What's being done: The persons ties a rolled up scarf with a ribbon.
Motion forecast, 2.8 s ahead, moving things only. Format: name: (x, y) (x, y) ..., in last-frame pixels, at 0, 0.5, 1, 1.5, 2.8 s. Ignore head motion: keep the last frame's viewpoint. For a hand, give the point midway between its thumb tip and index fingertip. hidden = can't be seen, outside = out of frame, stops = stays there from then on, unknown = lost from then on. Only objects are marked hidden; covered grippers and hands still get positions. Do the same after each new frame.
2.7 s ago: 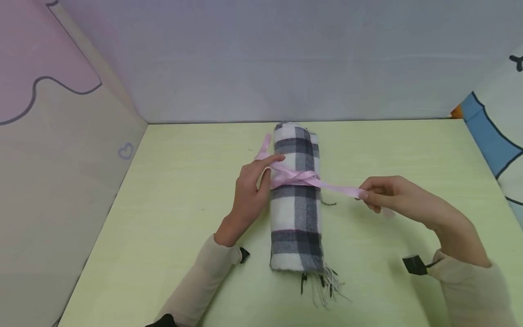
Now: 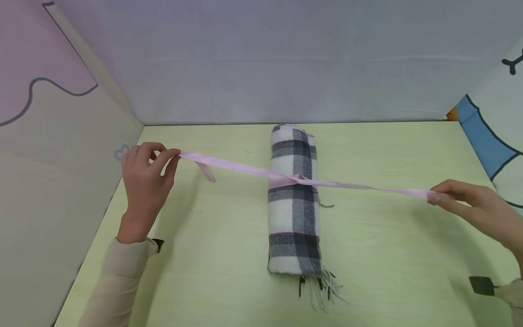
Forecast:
left hand: (176, 153) (153, 160) (146, 170) (147, 175) (140, 172)
right hand: (426, 198) (436, 193) (444, 192) (443, 191) (440, 190)

